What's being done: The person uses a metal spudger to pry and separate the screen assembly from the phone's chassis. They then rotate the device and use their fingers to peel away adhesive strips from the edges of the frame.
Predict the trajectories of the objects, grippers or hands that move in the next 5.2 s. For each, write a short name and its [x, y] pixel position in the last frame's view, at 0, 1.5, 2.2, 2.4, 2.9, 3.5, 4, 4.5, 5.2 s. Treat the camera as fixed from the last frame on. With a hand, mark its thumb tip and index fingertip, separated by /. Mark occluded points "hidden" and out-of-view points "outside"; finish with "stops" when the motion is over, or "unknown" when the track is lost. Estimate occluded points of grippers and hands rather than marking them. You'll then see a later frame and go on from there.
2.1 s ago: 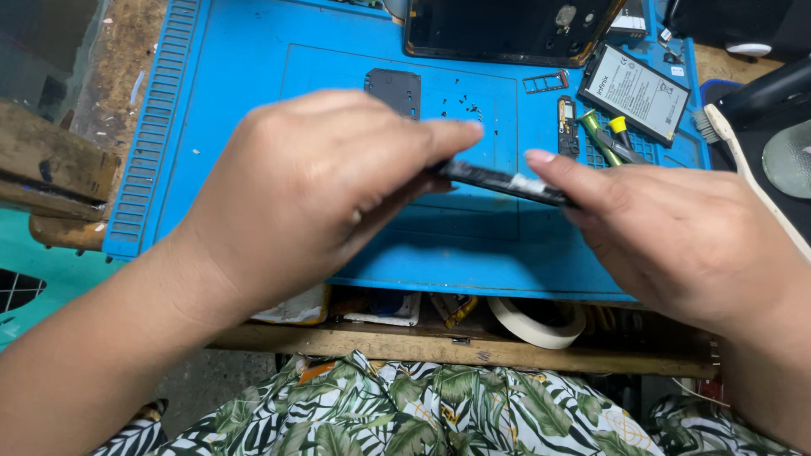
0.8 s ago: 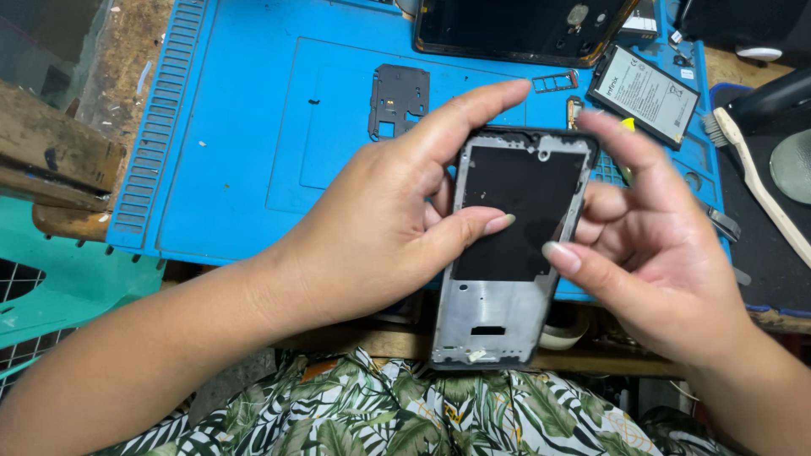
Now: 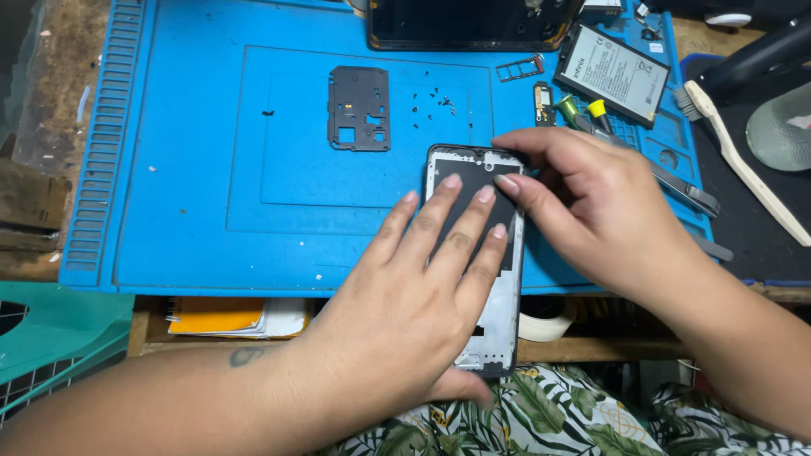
black and silver phone chassis: [476, 260] [479, 279] [478, 267] [474, 268] [477, 268] [473, 267] [475, 268] [475, 269] [476, 275]
metal spudger with flat blade: [691, 194] [520, 144] [467, 145] [542, 111] [502, 154] [621, 96] [617, 93] [507, 126] hidden
left hand: [487, 398]/[495, 227] [433, 407]/[497, 242] [426, 398]/[495, 232] [418, 395]/[494, 234] [420, 394]/[494, 235] [417, 392]/[494, 233] [415, 394]/[493, 237] [419, 396]/[492, 236] [437, 421]/[493, 243]
right hand: [509, 184]/[506, 146] [551, 155]/[527, 121] [477, 142]/[471, 129] [510, 129]/[527, 111] [506, 152]/[474, 132] [487, 162]/[465, 145] [475, 174]/[466, 147] [490, 144]/[489, 117] [469, 156]/[451, 117]

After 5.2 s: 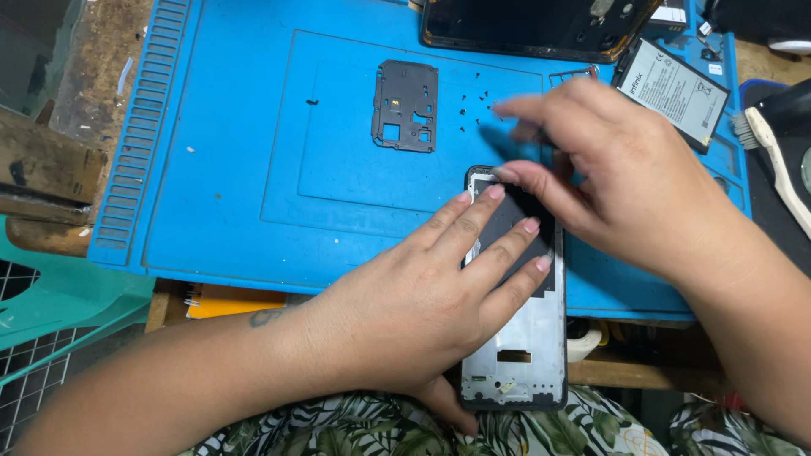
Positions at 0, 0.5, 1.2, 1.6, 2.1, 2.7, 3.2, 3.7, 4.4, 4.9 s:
black and silver phone chassis: [516, 289] [516, 290] [516, 284] [516, 283] [517, 280] [514, 284] [525, 244] [495, 196] [453, 187] [416, 170]
metal spudger with flat blade: hidden hidden [686, 209] [681, 203] [689, 204] hidden hidden [564, 274] [639, 226] [687, 195]
left hand: [462, 434]/[538, 258] [483, 429]/[528, 262] [494, 417]/[527, 272] [488, 417]/[526, 271] [493, 413]/[531, 269] [478, 425]/[520, 313] [486, 300]/[508, 220] [528, 377]/[451, 50] [493, 355]/[463, 78] [488, 318]/[465, 85]
right hand: [521, 165]/[508, 123] [513, 184]/[505, 165] [504, 182]/[496, 161] [497, 184]/[490, 162] [505, 173]/[504, 154] [509, 174]/[478, 146] [569, 246]/[532, 189] [518, 275]/[521, 202] [550, 233]/[515, 192] [516, 221]/[495, 200]

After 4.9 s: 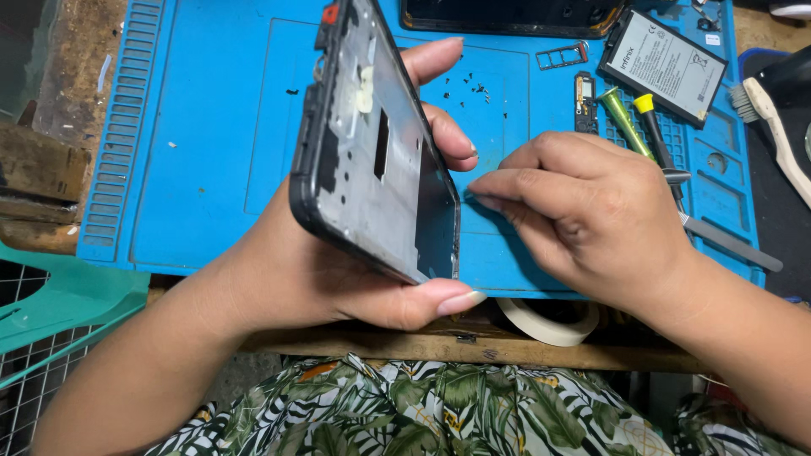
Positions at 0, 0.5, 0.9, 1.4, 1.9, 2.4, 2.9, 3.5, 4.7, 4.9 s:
black and silver phone chassis: [387, 158] [380, 141] [378, 141] [378, 138] [384, 145] [389, 150] [376, 138] [374, 135] [384, 154] [384, 155]
metal spudger with flat blade: [675, 175] [669, 190] [673, 194] [673, 199] [679, 203] [681, 200] [668, 210] stops
left hand: [468, 308]/[433, 67] [455, 285]/[411, 50] [461, 284]/[409, 49] [461, 287]/[412, 53] [467, 296]/[417, 62] [476, 295]/[419, 62] [465, 278]/[408, 56] [465, 277]/[405, 60] [481, 294]/[423, 95] [481, 296]/[423, 96]
right hand: [502, 209]/[479, 188] [495, 210]/[480, 185] [501, 209]/[474, 187] [502, 211]/[476, 189] [508, 216]/[475, 192] [508, 210]/[481, 185] [495, 213]/[474, 190] [490, 230]/[466, 189] [506, 214]/[476, 193] [507, 217]/[475, 192]

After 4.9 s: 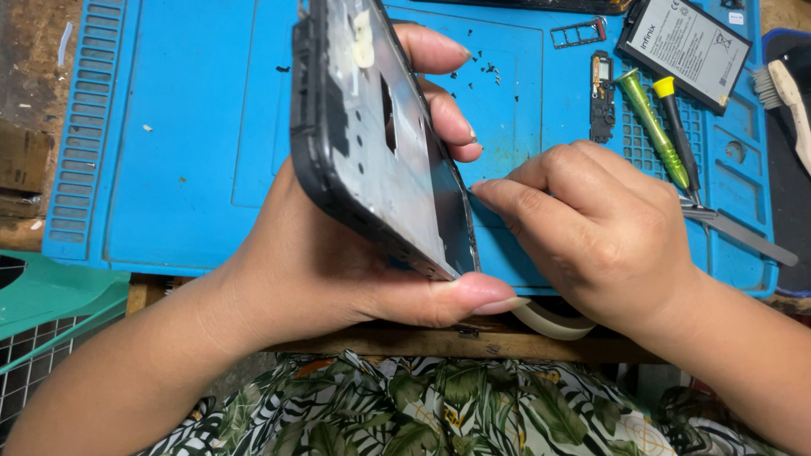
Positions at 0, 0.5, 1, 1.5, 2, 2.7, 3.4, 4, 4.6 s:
black and silver phone chassis: [393, 146] [395, 151] [396, 155] [399, 167] [386, 188] [376, 217] [374, 169] [366, 155] [380, 155]
metal spudger with flat blade: [697, 213] [699, 212] [705, 214] [708, 194] [670, 175] [626, 154] [742, 192] [704, 198] [708, 198]
left hand: [496, 302]/[439, 80] [499, 306]/[448, 97] [497, 305]/[447, 94] [494, 325]/[447, 86] [492, 334]/[441, 77] [484, 343]/[431, 74] [488, 317]/[446, 64] [482, 309]/[440, 73] [483, 323]/[456, 97]
right hand: [518, 213]/[487, 186] [519, 208]/[488, 187] [510, 237]/[481, 185] [525, 205]/[499, 183] [586, 164]/[596, 90] [620, 172]/[617, 100] [541, 202]/[516, 180] [509, 200]/[486, 181] [510, 220]/[481, 186]

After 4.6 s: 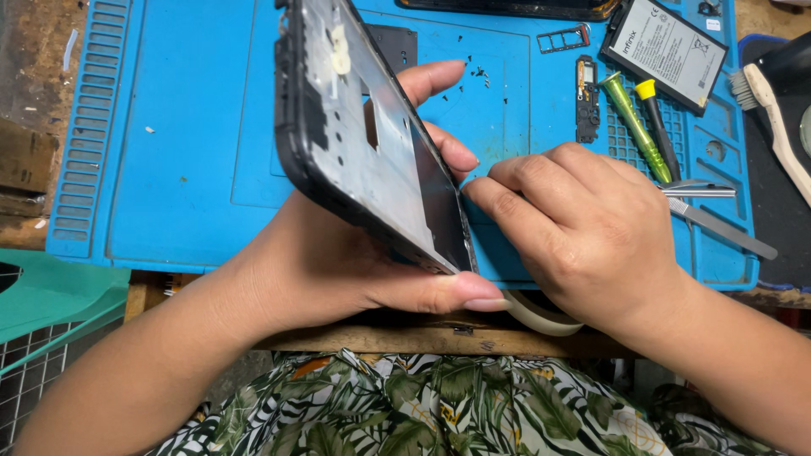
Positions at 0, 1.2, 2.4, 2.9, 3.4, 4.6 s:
black and silver phone chassis: [380, 152] [381, 223] [399, 212] [399, 211] [401, 219] [403, 223]
metal spudger with flat blade: [691, 191] [680, 196] [676, 203] [684, 208] [685, 207] [681, 202]
left hand: [480, 312]/[453, 96] [481, 342]/[467, 126] [484, 357]/[453, 74] [482, 356]/[461, 90] [482, 358]/[466, 95] [485, 352]/[463, 89]

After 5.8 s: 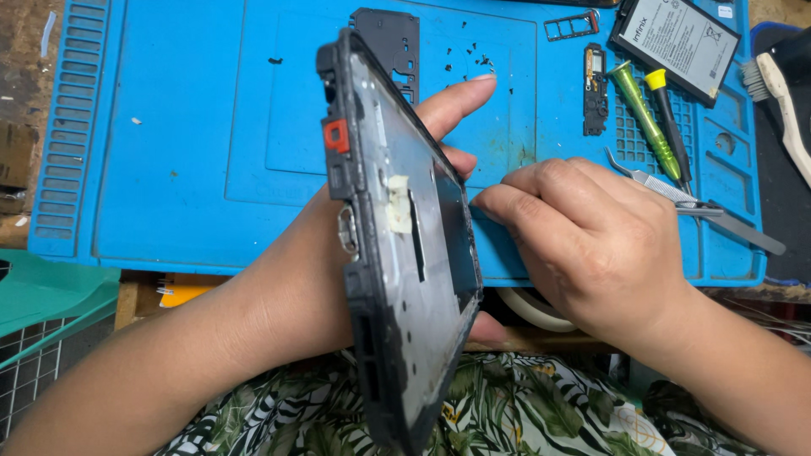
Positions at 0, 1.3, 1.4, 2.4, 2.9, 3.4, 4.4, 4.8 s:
black and silver phone chassis: [411, 241] [407, 242] [409, 242] [412, 249] [405, 242] [417, 252] stops
left hand: [494, 343]/[475, 86] [497, 359]/[479, 84] [496, 359]/[479, 84] [502, 357]/[482, 83] [498, 359]/[476, 84] [498, 363]/[489, 98] [491, 309]/[487, 92] [502, 359]/[497, 110]
right hand: [522, 220]/[491, 196] [519, 206]/[493, 184] [520, 208]/[491, 184] [521, 206]/[493, 178] [517, 212]/[485, 176] [525, 224]/[490, 194] [514, 207]/[484, 176] [518, 220]/[487, 188]

